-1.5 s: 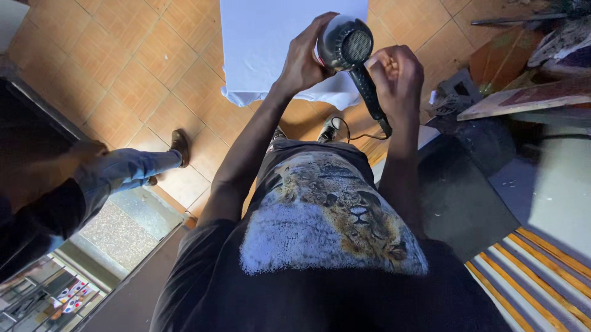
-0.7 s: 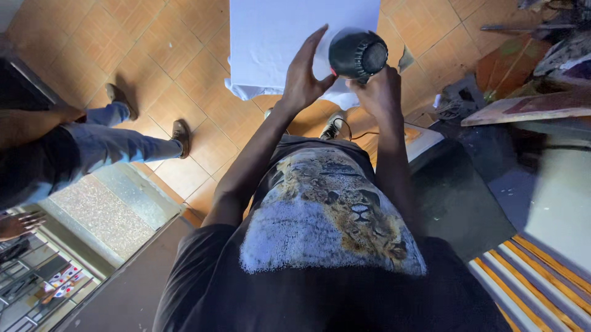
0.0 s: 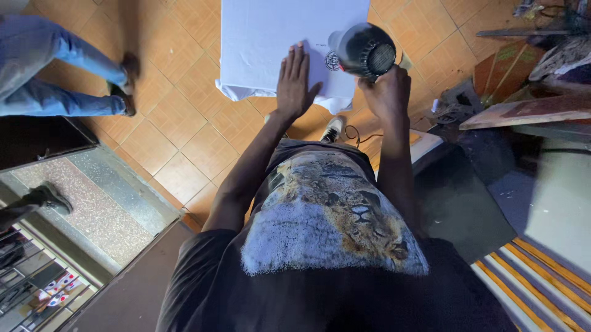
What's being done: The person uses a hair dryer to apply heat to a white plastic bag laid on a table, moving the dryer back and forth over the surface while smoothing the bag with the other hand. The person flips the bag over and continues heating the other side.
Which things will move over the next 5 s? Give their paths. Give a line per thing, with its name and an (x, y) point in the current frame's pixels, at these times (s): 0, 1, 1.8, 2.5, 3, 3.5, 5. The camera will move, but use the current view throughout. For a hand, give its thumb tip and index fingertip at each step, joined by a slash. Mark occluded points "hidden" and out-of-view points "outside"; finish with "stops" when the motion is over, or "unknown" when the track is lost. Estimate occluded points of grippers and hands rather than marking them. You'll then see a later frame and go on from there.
black hair dryer: (364, 51) (348, 63) (352, 66) (340, 69) (340, 69) (338, 65) (370, 67)
white T-shirt with round logo on a board: (291, 44) (291, 44) (291, 44) (236, 10) (177, 4) outside outside
left hand: (323, 83)/(306, 52) (291, 82)/(286, 72) (294, 82)/(275, 56) (302, 97)/(299, 84) (309, 88)/(312, 74) (238, 49)/(224, 38) (348, 68)/(353, 72)
right hand: (361, 79)/(375, 75) (348, 89)/(357, 88) (345, 87)/(361, 95) (336, 95)/(343, 91) (330, 94)/(336, 82) (324, 89)/(331, 74) (343, 95)/(351, 90)

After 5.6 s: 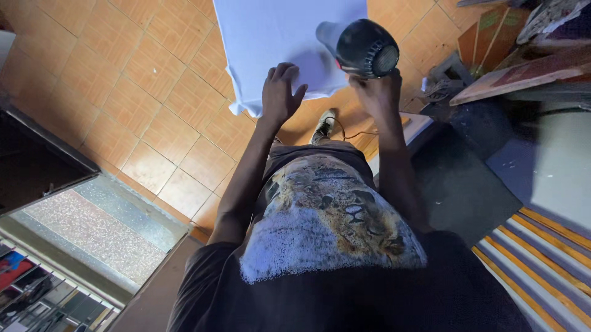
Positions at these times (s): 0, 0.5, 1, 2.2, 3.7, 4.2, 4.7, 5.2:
black hair dryer: (364, 48) (336, 50) (326, 50) (355, 39) (310, 51) (345, 45) (347, 27) (333, 51)
white T-shirt with round logo on a board: (288, 44) (251, 48) stops
left hand: (305, 87)/(298, 72) (275, 96)/(271, 79) (269, 91)/(263, 80) (281, 94)/(277, 83) (257, 89)/(257, 80) (263, 90)/(263, 81) (259, 87)/(262, 80) (257, 86)/(259, 79)
right hand: (353, 75)/(362, 79) (328, 79)/(351, 79) (321, 77)/(336, 75) (346, 69)/(361, 71) (313, 78)/(327, 80) (351, 71)/(361, 76) (346, 58)/(357, 59) (335, 79)/(350, 73)

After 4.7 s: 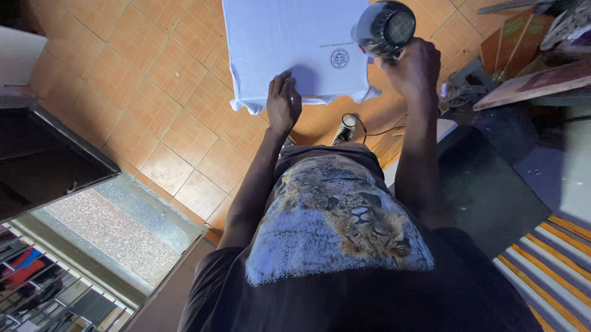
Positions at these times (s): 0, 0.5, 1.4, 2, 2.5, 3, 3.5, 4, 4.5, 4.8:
black hair dryer: (384, 29) (368, 52) (376, 35) (344, 54) (347, 57) (366, 52) (353, 56) (351, 56) (336, 68) (344, 57)
left hand: (292, 87)/(295, 80) (290, 87)/(292, 80) (283, 89)/(288, 84) (288, 90)/(290, 84) (293, 86)/(287, 69) (311, 74)/(293, 52) (314, 93)/(300, 70) (282, 95)/(280, 89) (286, 96)/(285, 90) (279, 86)/(263, 68)
right hand: (382, 60)/(393, 60) (369, 80)/(385, 74) (375, 62)/(388, 60) (355, 74)/(362, 75) (352, 79)/(363, 81) (369, 74)/(382, 78) (359, 77)/(373, 80) (360, 78)/(371, 86) (337, 86)/(352, 91) (349, 77)/(363, 83)

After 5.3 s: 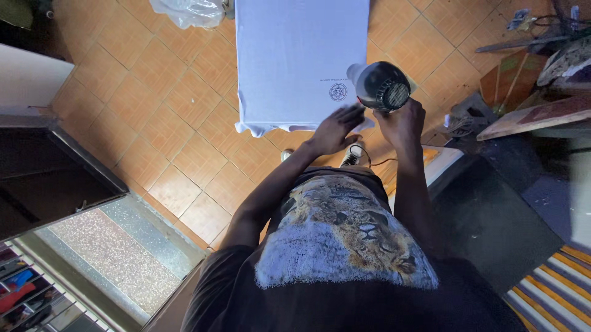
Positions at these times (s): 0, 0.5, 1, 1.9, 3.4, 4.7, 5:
black hair dryer: (380, 86) (364, 91) (347, 101) (349, 109) (396, 95) (343, 83) (350, 87)
white T-shirt with round logo on a board: (302, 61) (302, 61) (258, 61) (89, 2) hidden hidden hidden
white T-shirt with round logo on a board: hidden hidden hidden (523, 26) (304, 76) (298, 75) (298, 75)
left hand: (364, 140)/(367, 117) (317, 115)/(316, 111) (309, 110)/(317, 107) (308, 87)/(317, 91) (329, 117)/(324, 106) (296, 116)/(284, 95) (296, 114)/(284, 95)
right hand: (382, 107)/(394, 111) (365, 112)/(376, 115) (349, 124)/(351, 118) (354, 142)/(361, 132) (376, 116)/(387, 106) (347, 106)/(355, 109) (348, 111)/(357, 104)

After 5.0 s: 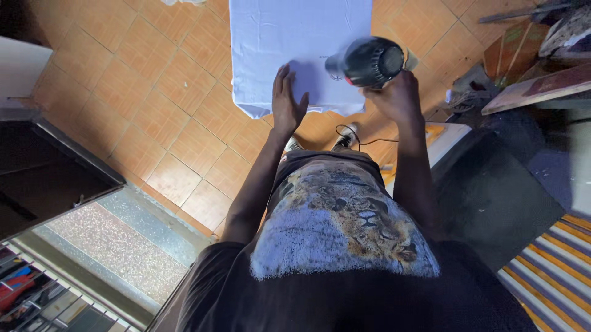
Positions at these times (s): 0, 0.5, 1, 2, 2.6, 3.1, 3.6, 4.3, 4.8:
black hair dryer: (369, 62) (366, 51) (368, 50) (369, 62) (387, 66) (376, 68) (401, 59) (385, 57) (406, 60)
left hand: (308, 94)/(295, 74) (308, 92)/(293, 71) (306, 89)/(295, 74) (303, 90)/(297, 82) (297, 97)/(300, 84) (303, 94)/(307, 84) (314, 91)/(314, 83) (320, 85)/(318, 75) (297, 90)/(296, 75)
right hand: (368, 88)/(376, 80) (366, 74)/(381, 76) (369, 77)/(378, 72) (371, 86)/(377, 83) (388, 90)/(400, 99) (378, 90)/(388, 87) (401, 84)/(418, 84) (389, 81)/(397, 80) (404, 86)/(416, 94)

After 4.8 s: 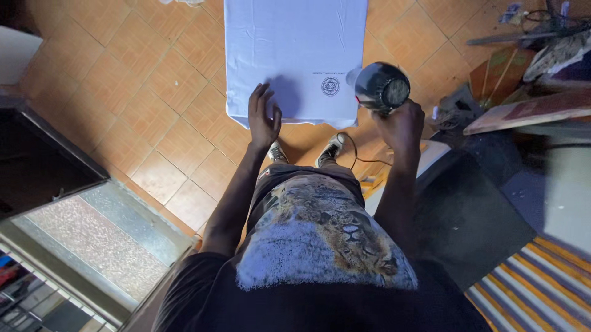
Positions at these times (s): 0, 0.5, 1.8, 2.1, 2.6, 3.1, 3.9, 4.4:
black hair dryer: (380, 86) (360, 86) (358, 85) (344, 88) (363, 89) (358, 95) (362, 85) (365, 82)
left hand: (275, 105)/(274, 91) (288, 84)/(267, 61) (290, 117)/(289, 110) (294, 116)/(292, 109) (293, 110)/(289, 102) (302, 97)/(282, 74) (291, 94)/(290, 78) (292, 92)/(294, 88)
right hand: (377, 110)/(388, 119) (351, 112)/(373, 108) (356, 110)/(369, 111) (342, 111)/(354, 112) (360, 108)/(373, 115) (354, 114)/(370, 124) (362, 109)/(373, 111) (366, 106)/(376, 107)

